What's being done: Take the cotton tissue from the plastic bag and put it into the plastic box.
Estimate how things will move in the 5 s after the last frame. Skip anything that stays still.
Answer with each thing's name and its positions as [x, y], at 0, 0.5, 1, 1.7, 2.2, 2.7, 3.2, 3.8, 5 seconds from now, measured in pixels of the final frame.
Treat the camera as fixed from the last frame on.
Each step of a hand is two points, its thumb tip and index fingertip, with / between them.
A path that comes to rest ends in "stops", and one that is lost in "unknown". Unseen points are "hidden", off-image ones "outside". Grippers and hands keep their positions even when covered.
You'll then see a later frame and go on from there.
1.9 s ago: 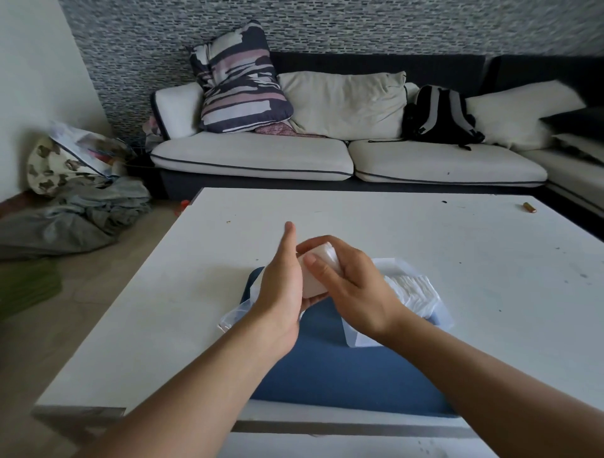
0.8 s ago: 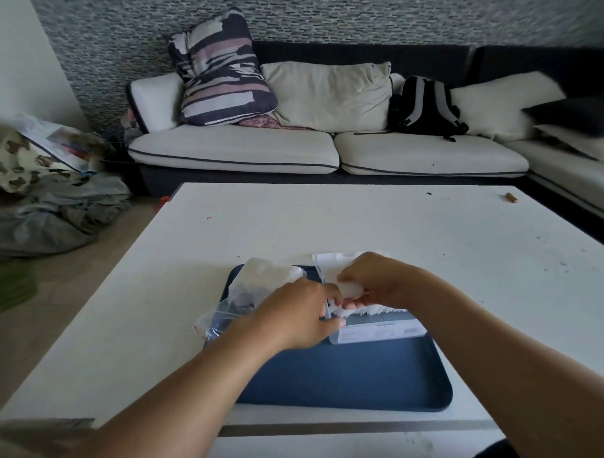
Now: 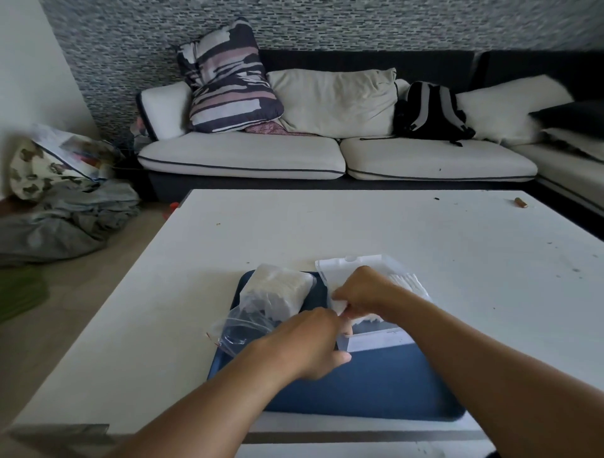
clear plastic zip bag: [264, 304] [264, 304] [264, 304] [264, 304] [270, 310] [266, 308] [287, 296] [283, 309] [272, 288]
stack of white cotton tissues: [338, 304] [352, 301] [352, 301] [346, 293] [343, 297] [343, 297] hidden hidden hidden
left hand: [349, 351]/[353, 332] [356, 323]/[345, 292] [353, 321]/[335, 309] [349, 321]/[337, 309] [259, 324]/[261, 278] [240, 307]/[236, 305] [288, 266]/[271, 288] [289, 316]/[276, 301] [261, 292]/[248, 260]
right hand: [338, 302]/[343, 302] [389, 308]/[383, 261] [354, 313]/[347, 263] [336, 316]/[343, 272] [299, 319]/[285, 324] [275, 349]/[260, 347] [311, 307]/[295, 291] [301, 304]/[285, 280] [308, 298]/[308, 279]

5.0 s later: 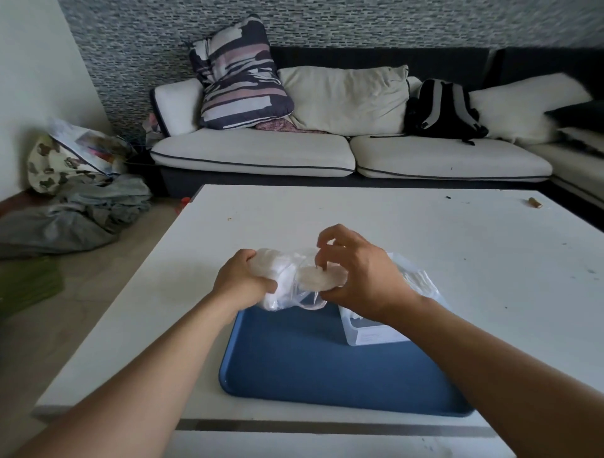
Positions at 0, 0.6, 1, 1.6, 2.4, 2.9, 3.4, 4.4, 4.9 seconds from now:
clear plastic zip bag: [285, 280] [274, 288] stops
stack of white cotton tissues: [323, 278] [336, 263] [348, 270] [336, 270] [345, 285] [344, 284] [342, 269] [379, 273] [419, 302]
left hand: [272, 285]/[259, 254] [318, 219]/[343, 239] [340, 240]/[367, 248] [325, 219]/[367, 244] [322, 228]/[372, 267] [326, 230]/[372, 268] [305, 213]/[342, 255] [343, 210]/[373, 248] [380, 346]/[370, 330]
right hand: [320, 291]/[320, 273] [324, 265]/[321, 247] [361, 207]/[339, 249] [333, 246]/[331, 243] [342, 262]/[340, 230] [340, 262]/[343, 235] [335, 254]/[337, 249] [363, 265]/[359, 255] [416, 314]/[432, 298]

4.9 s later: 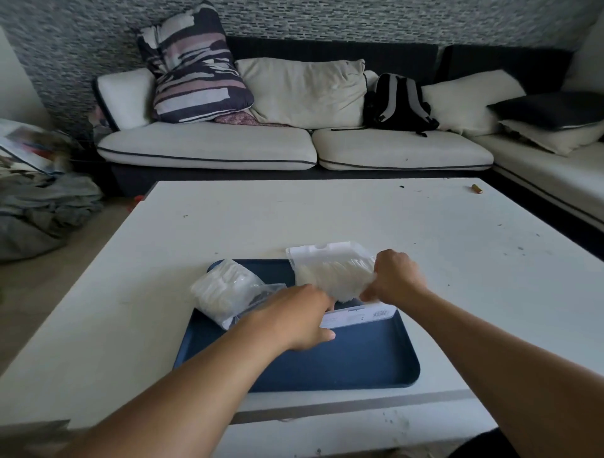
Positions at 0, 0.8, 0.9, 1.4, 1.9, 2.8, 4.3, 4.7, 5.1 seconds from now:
clear plastic zip bag: [236, 295] [236, 295] [236, 295] [236, 295] [230, 304] [241, 303] [268, 323] stops
stack of white cotton tissues: hidden hidden hidden hidden hidden [253, 304] [301, 248] [304, 250] [305, 255]
left hand: [331, 330]/[323, 316] [339, 337]/[326, 322] [339, 332]/[324, 322] [234, 231]/[221, 234] [222, 282]/[214, 299] [216, 274]/[216, 279] [296, 216]/[328, 234] [303, 222]/[324, 237] [282, 215]/[330, 237]
right hand: [368, 298]/[381, 281] [377, 299]/[384, 297] [377, 302]/[391, 298] [291, 313]/[285, 319] [259, 299]/[249, 292] [253, 324]/[256, 313] [285, 280]/[291, 218] [284, 287]/[289, 212] [290, 290]/[284, 227]

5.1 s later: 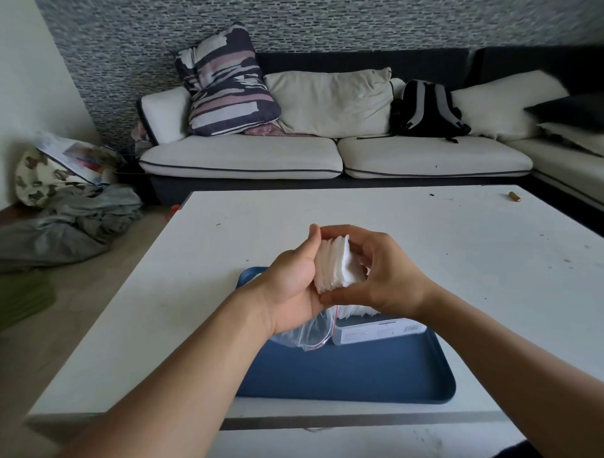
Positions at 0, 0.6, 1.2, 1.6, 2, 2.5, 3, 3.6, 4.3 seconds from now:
stack of white cotton tissues: [337, 264] [338, 265] [346, 266] [348, 268] [344, 270] [376, 255] [404, 302] [394, 308] hidden
left hand: [315, 225]/[361, 248] [333, 223]/[360, 254] [369, 236]/[372, 265] [362, 226]/[374, 263] [308, 205]/[342, 233] [358, 204]/[371, 238] [392, 298]/[370, 305] [335, 324]/[347, 334] [333, 324]/[348, 329]
right hand: [322, 299]/[317, 237] [314, 300]/[312, 238] [352, 270]/[330, 232] [351, 263]/[337, 261] [336, 262]/[324, 261] [358, 240]/[363, 264] [388, 297]/[421, 297] [399, 312]/[409, 298] [389, 310]/[393, 318]

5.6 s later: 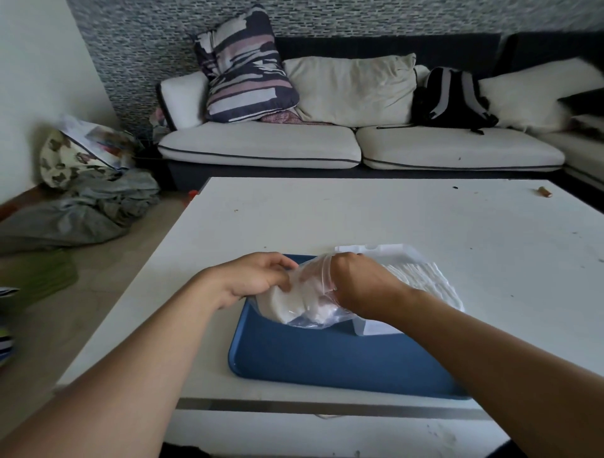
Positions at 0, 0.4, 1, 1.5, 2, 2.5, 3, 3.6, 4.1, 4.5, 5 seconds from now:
clear plastic zip bag: [300, 295] [304, 290] [305, 287] [330, 311] stops
stack of white cotton tissues: [316, 297] [321, 292] [359, 252] [360, 249] [362, 247] [365, 239] [370, 239] [373, 244] [371, 248] [368, 260] [366, 243]
left hand: [289, 287]/[299, 273] [298, 272]/[300, 254] [274, 274]/[275, 251] [353, 197]/[387, 234] [385, 218]/[394, 241] [371, 202]/[397, 227] [376, 210]/[397, 228] [375, 212]/[403, 235] [377, 214]/[401, 239] [375, 208]/[413, 249] [326, 186]/[361, 210]
right hand: [331, 288]/[330, 289] [329, 289]/[314, 284] [361, 258]/[364, 241] [363, 258]/[355, 214] [364, 278]/[359, 201] [349, 271]/[360, 200] [387, 223]/[376, 210] [387, 233]/[382, 228] [379, 239]/[377, 235] [374, 256]/[363, 255] [362, 232]/[369, 202]

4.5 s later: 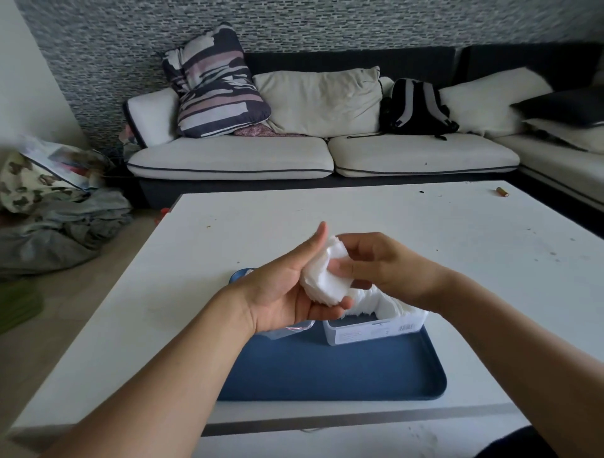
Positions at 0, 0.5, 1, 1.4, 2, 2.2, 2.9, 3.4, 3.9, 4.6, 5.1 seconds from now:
clear plastic zip bag: [285, 330] [285, 330] [285, 330] [285, 330] [285, 330] [285, 330] [285, 330] [264, 309] [261, 301] [267, 281] [280, 307]
stack of white cotton tissues: [327, 272] [325, 255] [352, 260] [368, 308] [363, 307] [370, 311] hidden hidden hidden hidden hidden
stack of white cotton tissues: hidden hidden hidden hidden hidden hidden hidden hidden [275, 298] [293, 278] [335, 247]
left hand: [328, 222]/[367, 258] [282, 203]/[320, 223] [314, 209]/[340, 236] [345, 324]/[340, 335] [352, 335]/[339, 325] [354, 338]/[334, 335] [348, 337]/[340, 340] [257, 320]/[252, 303] [258, 306]/[275, 287] [260, 279]/[269, 256] [251, 308]/[263, 278]
right hand: [333, 268]/[324, 266] [321, 245]/[328, 214] [341, 264]/[343, 261] [354, 305]/[360, 299] [360, 312]/[376, 284] [364, 318]/[383, 298] [355, 317]/[359, 323] [284, 323]/[286, 330] [278, 298]/[271, 288] [310, 281]/[297, 278] [323, 262]/[340, 237]

